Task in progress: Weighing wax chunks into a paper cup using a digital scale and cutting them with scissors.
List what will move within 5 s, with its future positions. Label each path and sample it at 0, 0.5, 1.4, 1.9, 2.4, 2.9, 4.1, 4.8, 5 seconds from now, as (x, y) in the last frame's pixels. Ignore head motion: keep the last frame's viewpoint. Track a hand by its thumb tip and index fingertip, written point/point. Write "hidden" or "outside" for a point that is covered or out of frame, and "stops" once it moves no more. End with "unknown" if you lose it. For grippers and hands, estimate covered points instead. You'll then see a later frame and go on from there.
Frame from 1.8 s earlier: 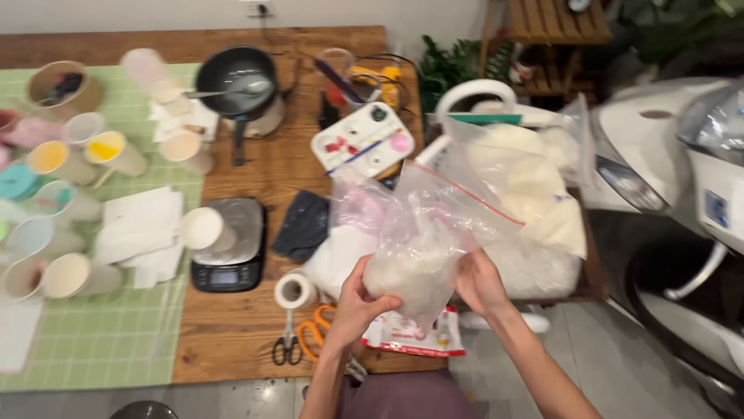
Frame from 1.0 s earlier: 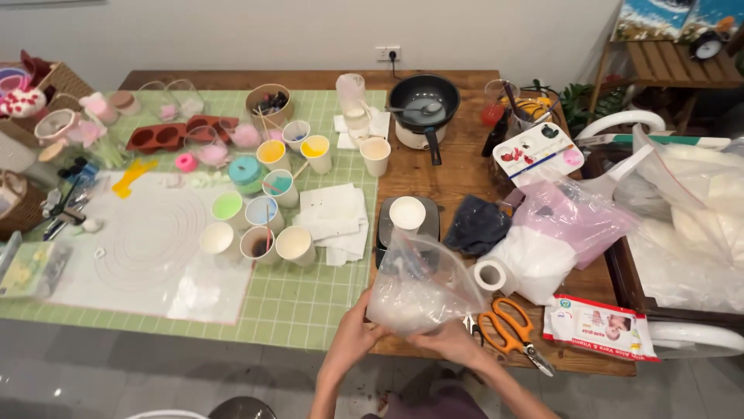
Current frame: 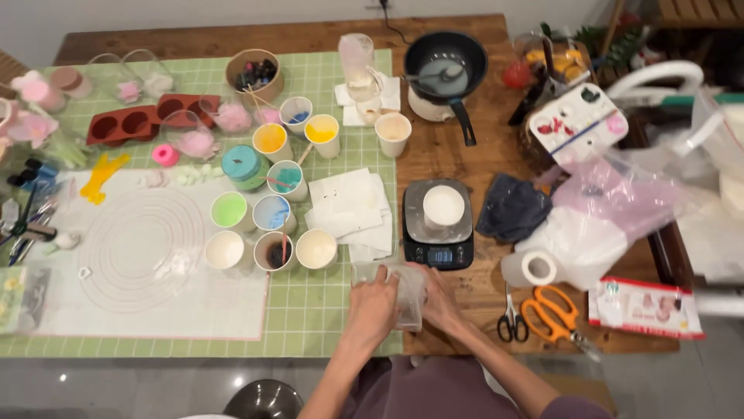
clear zip bag with red seal: (395, 293) (374, 314) (382, 289) (341, 259) stops
thin plastic bag of white wax: (402, 303) (391, 296) (382, 266) (396, 288) (389, 290) (392, 279) (402, 288) (389, 289) (387, 291)
left hand: (398, 307)/(394, 276) (385, 302)/(387, 298) (354, 251)/(356, 257) (385, 260)/(395, 270) (388, 311)/(402, 295) (350, 271)/(346, 272) (387, 309)/(398, 257) (365, 291)/(372, 282) (366, 297)/(367, 283)
right hand: (400, 305)/(408, 263) (419, 294)/(409, 249) (424, 306)/(424, 302) (419, 284)/(426, 263) (408, 306)/(410, 296) (442, 273)/(440, 265) (425, 285)/(420, 272) (400, 273)/(385, 266) (391, 281)/(380, 277)

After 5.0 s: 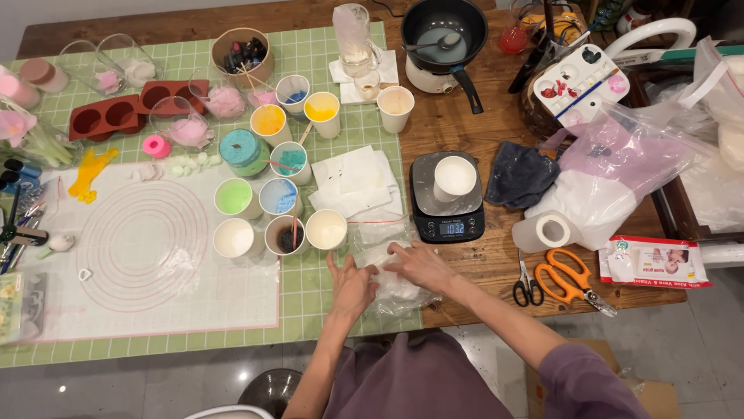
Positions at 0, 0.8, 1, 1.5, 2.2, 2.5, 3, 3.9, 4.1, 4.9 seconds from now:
thin plastic bag of white wax: (395, 283) (395, 278) (392, 277) (394, 270) (395, 275) (397, 276) (394, 278) (393, 266) stops
left hand: (374, 286)/(376, 272) (358, 265)/(358, 262) (370, 284)/(376, 257) (381, 241)/(378, 245) (369, 238)/(371, 239) (349, 233)/(354, 227) (356, 264)/(358, 264) (379, 270)/(368, 270) (371, 270)/(367, 267) (365, 267)/(360, 260)
right hand: (401, 274)/(391, 269) (431, 258)/(427, 257) (416, 277)/(415, 270) (413, 307)/(407, 292) (411, 299)/(414, 294) (434, 293)/(433, 287) (422, 311)/(420, 305) (420, 272)/(417, 262) (407, 281)/(411, 265) (414, 267)/(416, 281)

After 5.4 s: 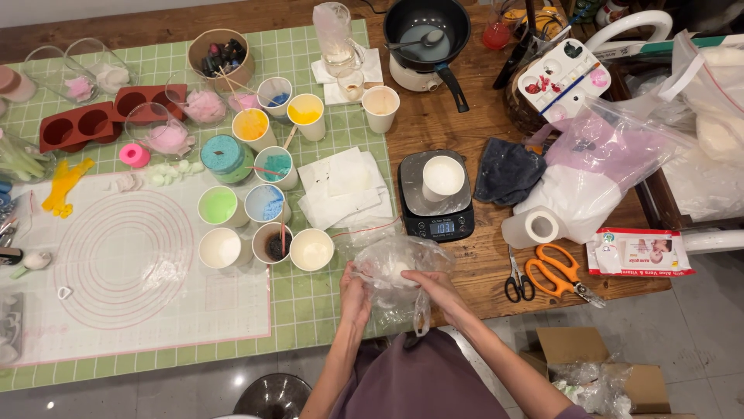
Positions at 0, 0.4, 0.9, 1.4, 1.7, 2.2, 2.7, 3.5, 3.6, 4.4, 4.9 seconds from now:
thin plastic bag of white wax: (395, 270) (392, 270) (389, 274) (386, 274) (387, 276) (387, 276) (380, 278) (384, 274) stops
large white wax chunk: (399, 270) (398, 271) (450, 176) (441, 169) stops
left hand: (366, 277)/(363, 256) (362, 274)/(358, 254) (349, 268)/(353, 254) (347, 266)/(352, 254) (346, 265)/(351, 255) (344, 266)/(350, 257) (335, 269)/(339, 259) (333, 272)/(335, 265) stops
right hand: (405, 274)/(404, 283) (411, 277)/(411, 281) (454, 182)/(459, 179) (439, 173)/(455, 174) (438, 176)/(453, 177) (438, 174)/(453, 160) (499, 194)/(497, 189) (498, 186)/(507, 189) (506, 190)/(507, 191) (524, 289)/(527, 287) (506, 285)/(523, 283)

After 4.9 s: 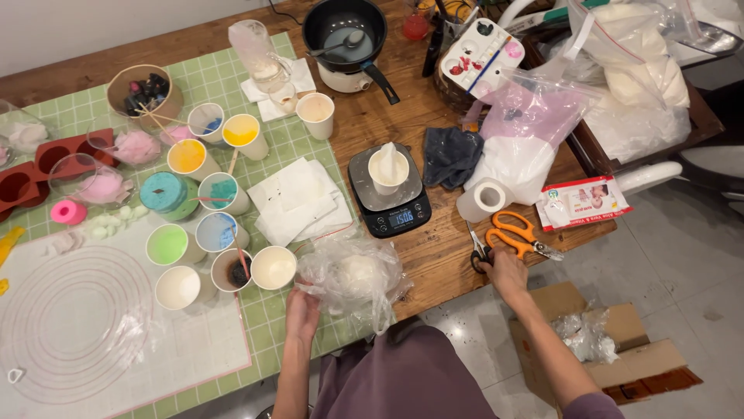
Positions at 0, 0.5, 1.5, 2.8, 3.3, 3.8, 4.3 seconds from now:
small black scissors: (479, 251) (475, 259) (424, 259) (388, 272) (387, 275) (375, 259) (376, 242)
left hand: (309, 285)/(308, 278) (310, 288)/(308, 282) (326, 280)/(330, 265) (317, 277)/(330, 267) stops
right hand: (477, 263)/(492, 258) (477, 268)/(486, 266) (422, 273)/(429, 266) (399, 288)/(396, 254) (399, 289)/(391, 258) (368, 275)/(379, 257) (368, 259)/(371, 248)

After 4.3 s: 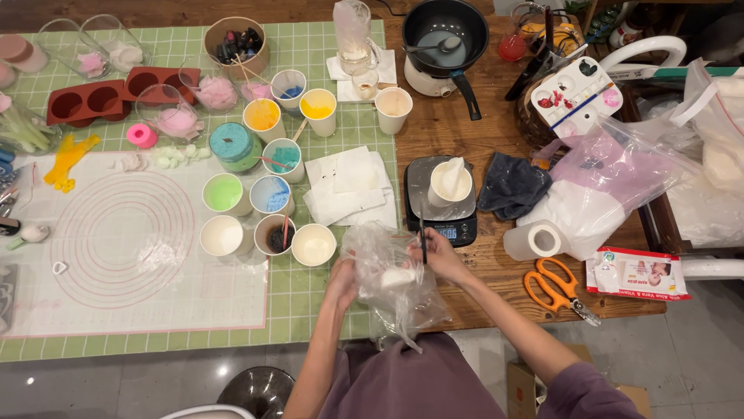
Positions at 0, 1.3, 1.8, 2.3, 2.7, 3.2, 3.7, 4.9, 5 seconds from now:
thin plastic bag of white wax: (388, 272) (381, 257) (387, 261) (383, 263) (379, 266) (384, 264) (383, 270) (386, 275) (386, 276)
small black scissors: (422, 239) (413, 288) (416, 285) (418, 290) (419, 287) (413, 284) (414, 291) (418, 284) (418, 285)
left hand: (354, 252)/(366, 245) (355, 270)/(371, 255) (366, 273)/(379, 264) (370, 271)/(384, 265) (366, 270)/(381, 265) (367, 260)/(384, 263) (373, 272)/(381, 265) (373, 269)/(382, 275) (375, 264)/(385, 265)
right hand: (408, 253)/(414, 243) (396, 305)/(442, 280) (396, 311)/(434, 287) (402, 309)/(437, 277) (411, 306)/(438, 290) (392, 307)/(434, 270) (397, 316)/(440, 298) (399, 290)/(432, 296) (401, 290)/(430, 296)

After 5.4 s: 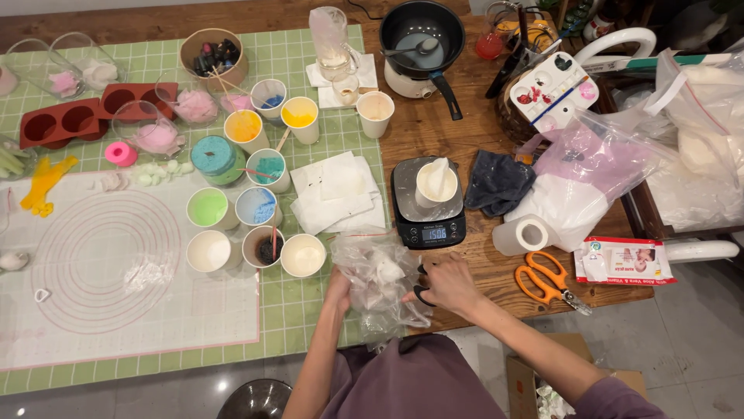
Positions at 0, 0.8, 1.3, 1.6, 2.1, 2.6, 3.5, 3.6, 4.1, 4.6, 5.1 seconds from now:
thin plastic bag of white wax: (374, 275) (373, 269) (370, 272) (371, 264) (370, 261) (406, 273) (406, 273) (406, 273) (406, 273) (406, 275) (391, 279)
small black scissors: (420, 283) (482, 199) (477, 196) (474, 194) (468, 190) (468, 193) (467, 182) (468, 183) (508, 193) (463, 281) (440, 261)
small white wax chunk: (392, 272) (460, 193) (445, 184) (447, 178) (446, 178) (446, 178) (445, 171) (446, 171) (444, 180) stops
left hand: (356, 259)/(362, 250) (335, 262)/(342, 258) (329, 276)/(328, 266) (342, 289)/(326, 264) (306, 298)/(308, 293) (363, 237)/(356, 230) (448, 184)/(454, 176) (450, 184)/(454, 176) (444, 184)/(448, 175) (411, 265)/(409, 231) (380, 286)/(376, 264)
right hand: (404, 303)/(434, 277) (483, 219)/(504, 198) (472, 180)/(479, 177) (472, 171)/(477, 167) (480, 182)/(484, 165) (479, 186)/(483, 169) (478, 195)/(485, 171) (480, 196)/(487, 166) (511, 209)/(521, 204) (452, 287)/(457, 282) (426, 269)/(437, 270)

